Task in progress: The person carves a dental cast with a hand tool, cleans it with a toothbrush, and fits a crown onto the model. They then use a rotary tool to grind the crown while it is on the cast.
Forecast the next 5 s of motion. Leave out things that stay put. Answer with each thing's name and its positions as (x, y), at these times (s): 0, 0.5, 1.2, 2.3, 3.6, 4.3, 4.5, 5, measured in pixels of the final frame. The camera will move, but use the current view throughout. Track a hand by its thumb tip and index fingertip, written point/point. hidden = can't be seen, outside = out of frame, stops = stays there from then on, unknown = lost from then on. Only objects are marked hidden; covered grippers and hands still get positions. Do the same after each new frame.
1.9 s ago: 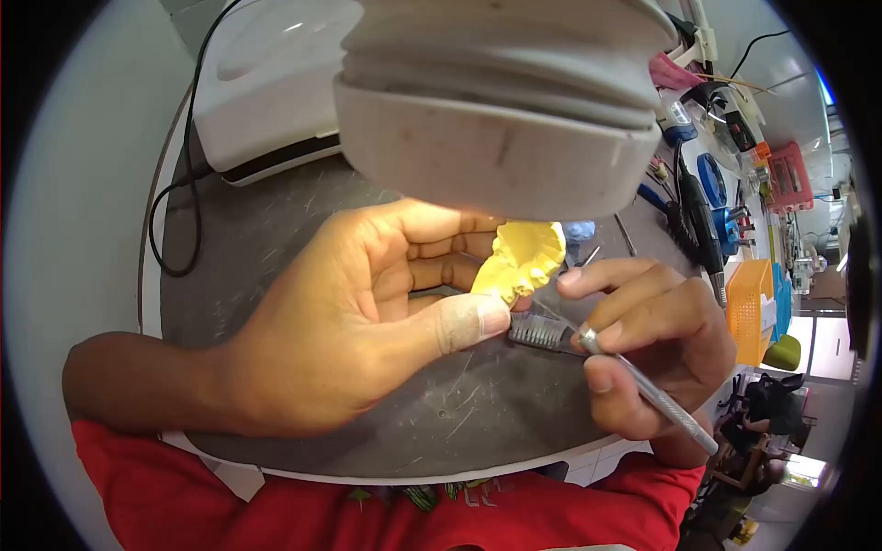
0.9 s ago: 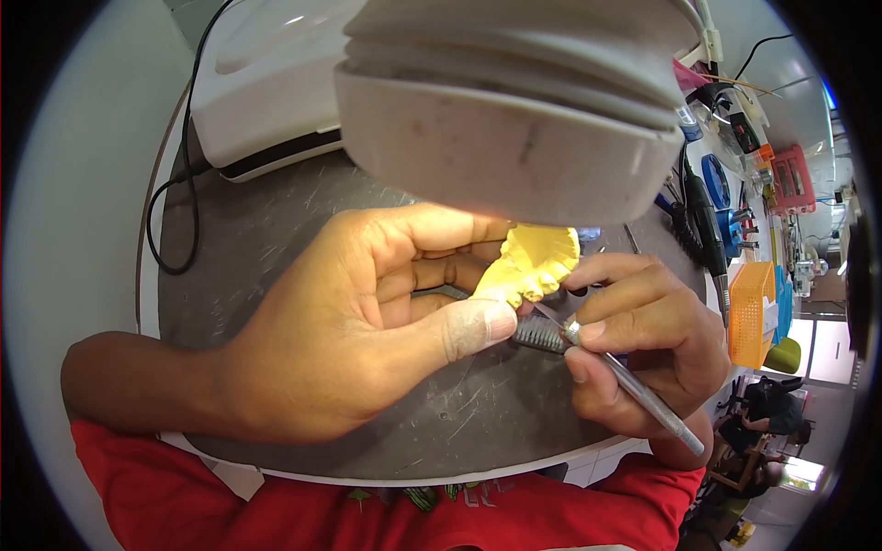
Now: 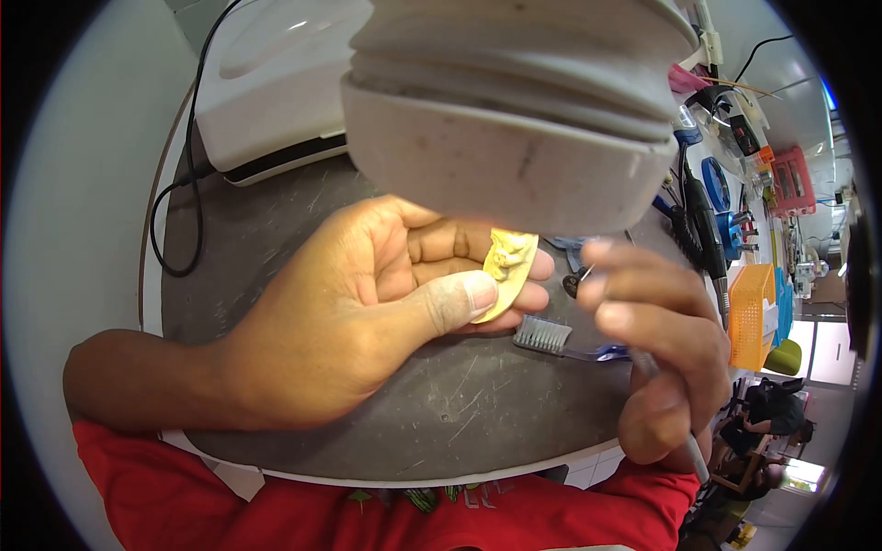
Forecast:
yellow dental cast: (507, 269) (512, 270) (539, 290) (514, 269) (517, 265) stops
metal carving knife: (652, 375) (634, 383) (661, 342) (598, 375) stops
left hand: (508, 280)/(510, 191) (512, 301)/(510, 212) (536, 335)/(559, 278) (521, 293)/(549, 254) (517, 296)/(545, 255) (508, 279)/(539, 229) (507, 283)/(535, 228) (500, 286)/(533, 226)
right hand: (653, 415)/(613, 313) (595, 406)/(637, 330) (604, 340)/(646, 306) (559, 348)/(589, 340) (556, 373)/(603, 351) (562, 359)/(596, 347) (560, 359)/(593, 347) (559, 359)/(581, 342)

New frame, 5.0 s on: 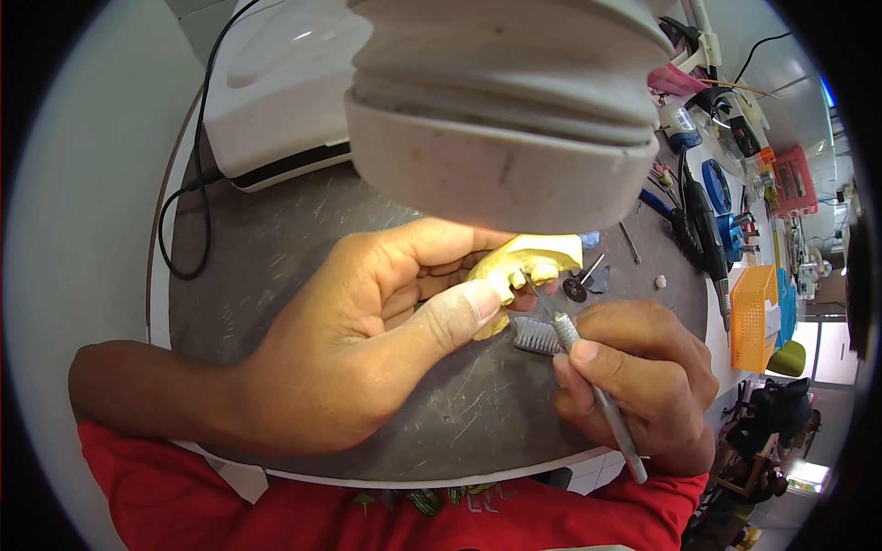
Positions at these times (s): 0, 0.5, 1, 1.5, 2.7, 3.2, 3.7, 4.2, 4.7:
yellow dental cast: (513, 264) (501, 274) (485, 266) (499, 262) (520, 295) (525, 294) (510, 286) (524, 291) (520, 295)
metal carving knife: (594, 377) (653, 371) (677, 343) (695, 325) (620, 401) (630, 397) (623, 402) (623, 399) (614, 399)
clear and blue toothbrush: (546, 339) (546, 339) (624, 329) (635, 295) (630, 256) stops
left hand: (498, 289)/(531, 231) (511, 297)/(527, 222) (493, 272)/(499, 204) (507, 282)/(514, 211) (530, 379)/(519, 265) (534, 371)/(538, 262) (531, 369)/(525, 288) (524, 339)/(541, 278) (523, 353)/(533, 290)
right hand: (558, 360)/(577, 342) (587, 379)/(643, 345) (620, 379)/(641, 344) (652, 315)/(664, 297) (573, 391)/(609, 364) (590, 392)/(626, 348) (578, 389)/(609, 352) (575, 378)/(611, 352) (569, 382)/(601, 356)

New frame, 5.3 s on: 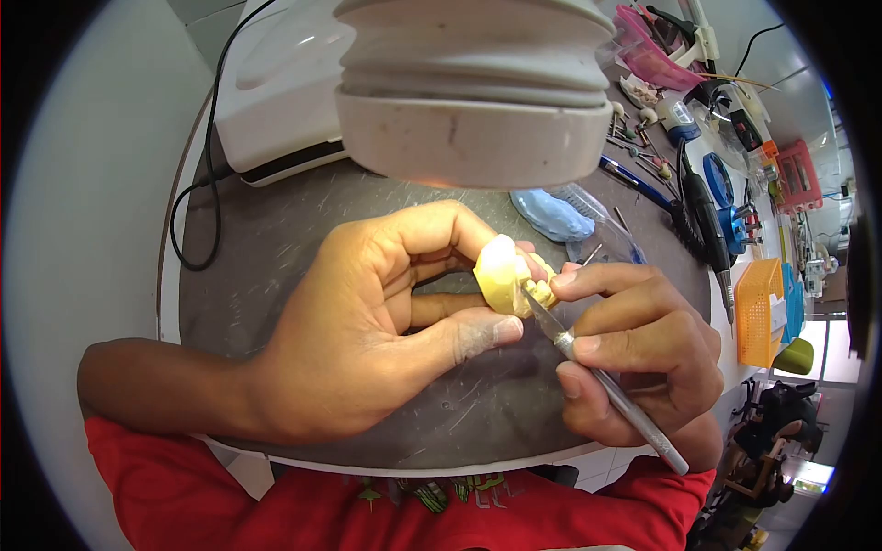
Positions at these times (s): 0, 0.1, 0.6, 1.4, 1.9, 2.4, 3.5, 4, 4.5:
yellow dental cast: (507, 277) (508, 277) (509, 280) (517, 274) (516, 279) (517, 270) (516, 257) (573, 280) (502, 235)
metal carving knife: (604, 380) (604, 382) (604, 385) (610, 378) (617, 379) (648, 359) (640, 322) (680, 307) (683, 430)
left hand: (508, 335)/(520, 276) (507, 335)/(521, 276) (505, 343)/(517, 288) (523, 328)/(527, 264) (518, 332)/(521, 269) (512, 313)/(528, 246) (511, 283)/(523, 230) (513, 307)/(520, 276) (533, 280)/(484, 170)
right hand: (560, 368)/(591, 336) (559, 369)/(591, 337) (559, 375)/(590, 338) (561, 377)/(598, 336) (569, 374)/(602, 333) (608, 355)/(644, 310) (569, 335)/(610, 272) (644, 331)/(653, 221) (759, 493)/(692, 532)

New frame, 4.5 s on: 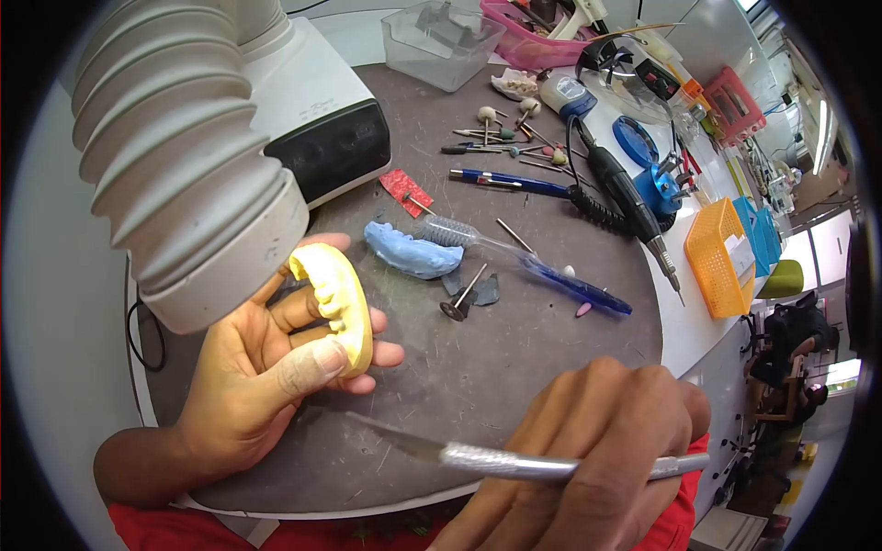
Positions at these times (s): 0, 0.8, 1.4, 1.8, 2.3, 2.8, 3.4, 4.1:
yellow dental cast: (342, 303) (338, 304) (332, 318) (327, 323) (325, 329) (332, 326) (326, 326) (324, 321)
metal carving knife: (537, 468) (493, 433) (454, 401) (440, 407) (432, 411) (434, 410) stops
left hand: (352, 344)/(333, 241) (321, 311)/(327, 240) (326, 350)/(330, 279) (332, 361)/(334, 285) (328, 366)/(326, 297) (335, 362)/(332, 295) (336, 370)/(335, 288) (332, 366)/(341, 280)
right hand: (681, 527)/outside outside (439, 401)/(438, 360) (428, 409)/(423, 393) (419, 415)/(418, 400) (424, 412)/(418, 404) (425, 421)/(427, 399) (426, 418)/(424, 400)

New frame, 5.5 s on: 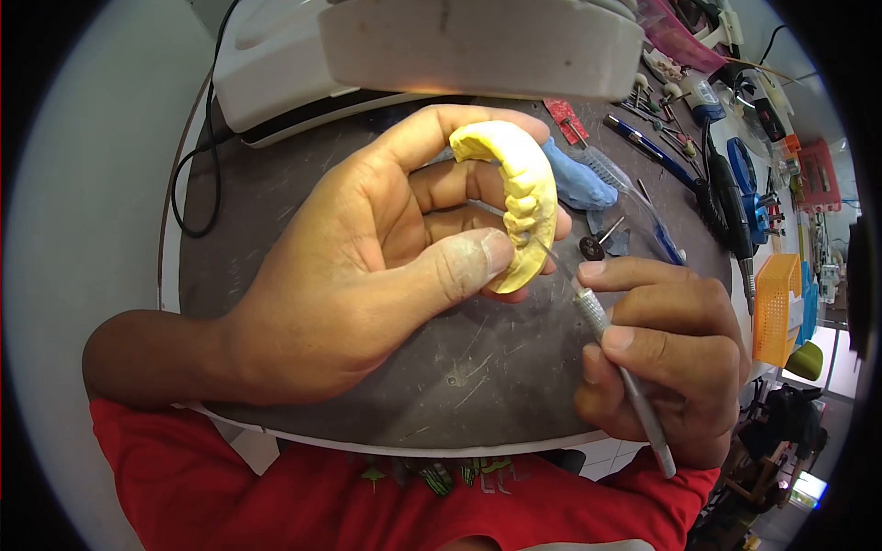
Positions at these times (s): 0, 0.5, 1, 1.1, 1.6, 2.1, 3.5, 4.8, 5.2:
yellow dental cast: (524, 196) (524, 196) (516, 200) (508, 201) (506, 202) (507, 202) (504, 205) (504, 187) (503, 188)
metal carving knife: (613, 349) (606, 350) (625, 348) (614, 348) (592, 345) (598, 343) (595, 354) (669, 297) (745, 303)
clear and blue toothbrush: (648, 211) (648, 211) (648, 211) (648, 211) (648, 211) (648, 211) (648, 211) (588, 251) (662, 240)
left hand: (532, 240)/(527, 127) (536, 247)/(532, 124) (527, 245)/(525, 133) (515, 238)/(517, 134) (503, 245)/(520, 155) (503, 245)/(515, 159) (504, 251)/(514, 163) (530, 268)/(520, 145) (519, 259)/(521, 132)
right hand: (582, 353)/(621, 329) (572, 345)/(617, 324) (587, 339)/(628, 329) (578, 342)/(620, 326) (564, 335)/(603, 323) (567, 339)/(595, 330) (567, 347)/(600, 330) (635, 289)/(625, 227) (679, 259)/(697, 202)

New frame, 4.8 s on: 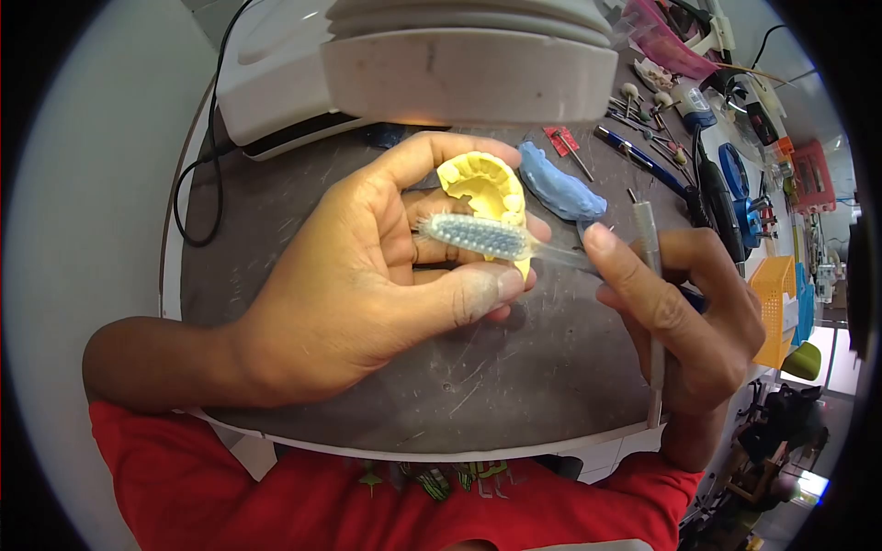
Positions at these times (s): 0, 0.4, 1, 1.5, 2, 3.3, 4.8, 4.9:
yellow dental cast: (493, 201) (493, 202) (498, 204) (517, 214) (497, 203) (519, 246) stops
metal carving knife: (655, 303) (730, 306) (674, 222) (700, 229) (700, 229) hidden hidden hidden
clear and blue toothbrush: (579, 260) (654, 249) (637, 174) stops
small white dental crown: hidden (673, 264) (673, 264) (673, 264) (676, 261) (544, 242) (536, 255) (537, 251)
left hand: (518, 278)/(510, 159) (508, 269)/(511, 147) (485, 255)/(500, 147) (484, 234)/(490, 207) (484, 220)/(485, 155) (503, 268)/(520, 182) (510, 284)/(521, 191) (515, 280)/(521, 187)
right hand: (624, 297)/(611, 237) (667, 266)/(682, 210) (689, 209)/(673, 169) (735, 205)/(731, 183) (691, 273)/(695, 260) (556, 266)/(566, 238) (559, 254)/(543, 257) (556, 255)/(543, 257)

